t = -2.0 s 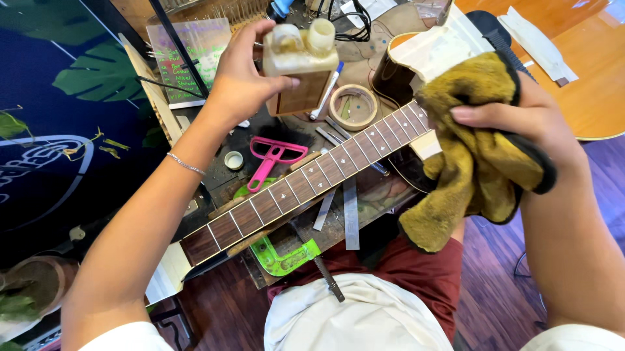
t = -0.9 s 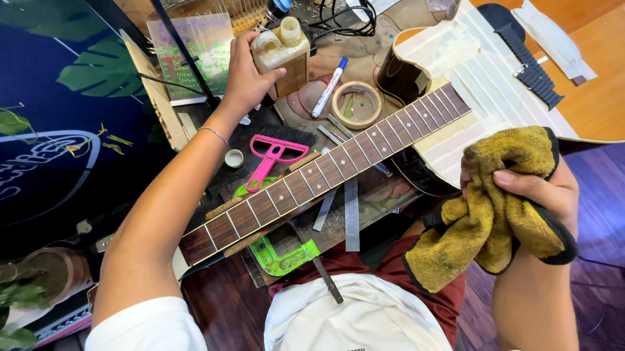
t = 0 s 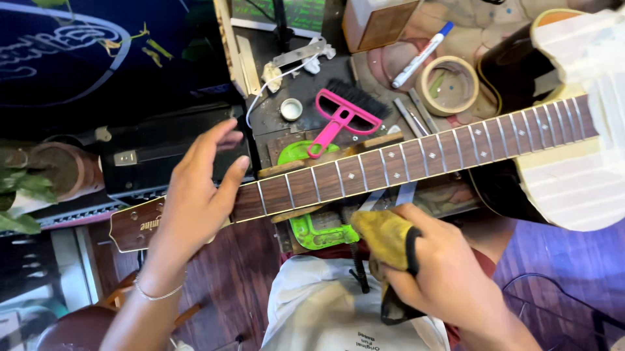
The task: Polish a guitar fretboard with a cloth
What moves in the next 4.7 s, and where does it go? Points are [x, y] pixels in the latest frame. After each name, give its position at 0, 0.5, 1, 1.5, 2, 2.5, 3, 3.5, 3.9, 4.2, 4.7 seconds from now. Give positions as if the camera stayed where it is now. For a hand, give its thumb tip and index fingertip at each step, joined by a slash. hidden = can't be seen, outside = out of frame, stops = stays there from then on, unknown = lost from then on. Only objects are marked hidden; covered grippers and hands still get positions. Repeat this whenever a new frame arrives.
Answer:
yellow polishing cloth: [389, 242] [332, 227] [368, 224] [393, 224] [413, 223] [438, 217] [448, 211] [459, 200] [448, 205] [447, 205] [460, 194]
left hand: [246, 161]/[239, 122] [217, 165]/[216, 142] [212, 167]/[218, 147] [209, 166]/[218, 150] [206, 163]/[215, 153] [203, 162]/[213, 152] [205, 159]/[213, 152] [202, 159]/[210, 149] [198, 157]/[204, 147] [198, 157]/[203, 150] [192, 157]/[198, 147]
right hand: [389, 255]/[364, 230] [331, 250]/[349, 244] [365, 244]/[376, 207] [387, 238]/[404, 197] [408, 235]/[419, 200] [428, 230]/[443, 199] [442, 224]/[452, 196] [456, 220]/[466, 194] [447, 235]/[467, 221] [453, 233]/[467, 216] [461, 216]/[476, 212]

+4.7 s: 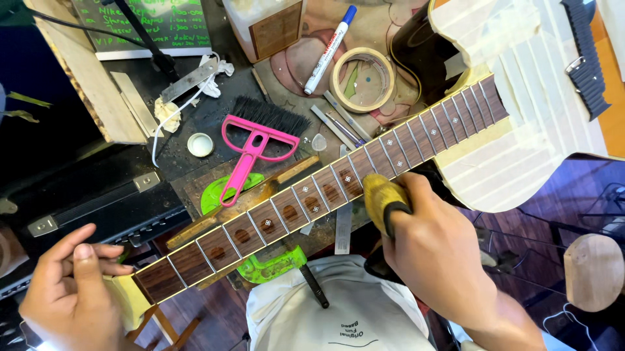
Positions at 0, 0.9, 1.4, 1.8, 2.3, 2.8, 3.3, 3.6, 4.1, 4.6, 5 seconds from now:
yellow polishing cloth: [386, 203] [379, 196] [385, 199] [382, 193] [401, 226] [384, 228] [383, 203] [407, 213] [395, 189] [394, 186] [395, 183]
right hand: [390, 226]/[403, 219] [401, 216]/[407, 230] [389, 219]/[383, 190] [375, 216]/[387, 196] [394, 242]/[410, 228] [411, 241]/[415, 260] [388, 234]/[404, 229] [406, 239]/[422, 195] [411, 209]/[415, 213] [393, 211]/[415, 207] [386, 198]/[400, 194]

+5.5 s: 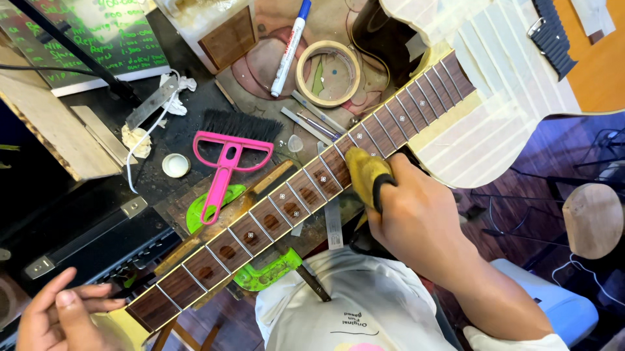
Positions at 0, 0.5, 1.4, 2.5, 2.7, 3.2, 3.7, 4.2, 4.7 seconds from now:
yellow polishing cloth: [368, 176] [360, 167] [397, 192] [375, 157] [380, 164] [385, 176] [386, 181] [403, 203] [377, 138]
right hand: [376, 205]/[395, 208] [365, 199]/[387, 190] [403, 213]/[427, 216] [399, 180]/[405, 190] [399, 186]/[404, 196] [402, 200]/[409, 214] [381, 207]/[402, 201] [406, 226]/[422, 223] [399, 166]/[403, 176]

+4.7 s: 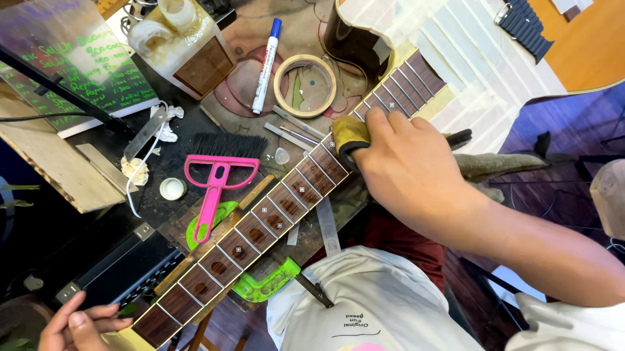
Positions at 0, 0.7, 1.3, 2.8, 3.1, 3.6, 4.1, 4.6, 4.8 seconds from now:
yellow polishing cloth: [352, 138] [381, 170] [371, 205] [321, 229] [302, 199] [329, 225] [324, 245] [302, 238] [285, 219]
left hand: [74, 311]/[81, 294] [78, 312]/[85, 293] [83, 308]/[89, 292] [87, 320]/[95, 300] [87, 321]/[95, 301] [87, 325]/[94, 302] [90, 325]/[97, 303] [93, 326]/[97, 303] [89, 329]/[98, 305]
right hand: [376, 163]/[382, 173] [385, 198]/[403, 190] [376, 225]/[403, 220] [340, 245]/[350, 253] [322, 224]/[328, 228] [330, 251]/[350, 241] [331, 273]/[352, 264] [327, 255]/[336, 264] [315, 243]/[322, 252]

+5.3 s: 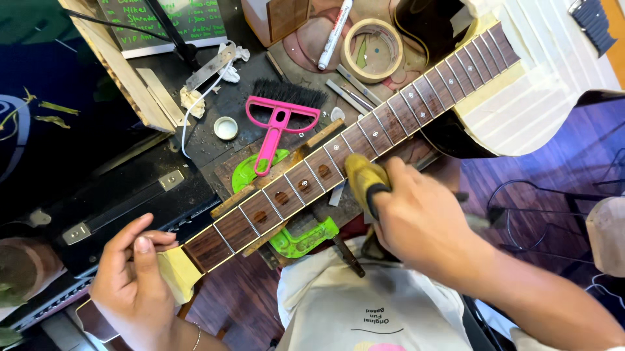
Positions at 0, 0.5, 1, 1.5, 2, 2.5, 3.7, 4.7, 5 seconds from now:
yellow polishing cloth: [366, 182] [372, 189] [340, 188] [322, 165] [346, 187] [353, 221] [316, 178] [320, 205] [331, 240]
right hand: [379, 205]/[388, 209] [373, 216]/[392, 209] [357, 220]/[369, 220] [351, 194]/[355, 201] [341, 212]/[365, 206] [366, 247]/[381, 242] [322, 209]/[340, 206] [349, 228]/[352, 233] [357, 259]/[363, 266]

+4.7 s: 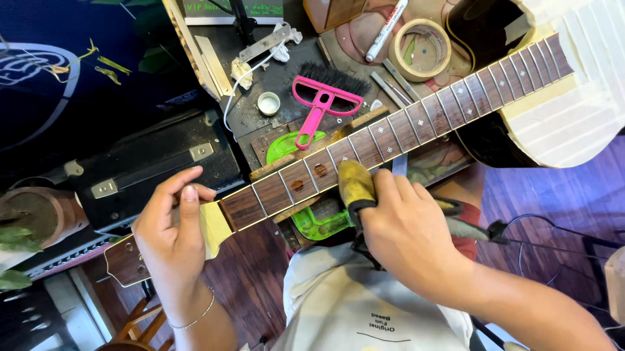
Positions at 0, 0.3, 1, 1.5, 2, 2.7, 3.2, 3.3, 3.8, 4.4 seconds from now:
yellow polishing cloth: [356, 188] [360, 225] [329, 186] [330, 163] [337, 187] [314, 211] [319, 194] [307, 173] [312, 214] [290, 218]
right hand: [382, 215]/[384, 220] [385, 248]/[390, 255] [359, 214]/[364, 225] [348, 196]/[353, 199] [356, 213]/[356, 202] [342, 236]/[344, 244] [339, 222]/[343, 228] [331, 206]/[333, 211] [335, 238]/[340, 241] [309, 243]/[312, 245]

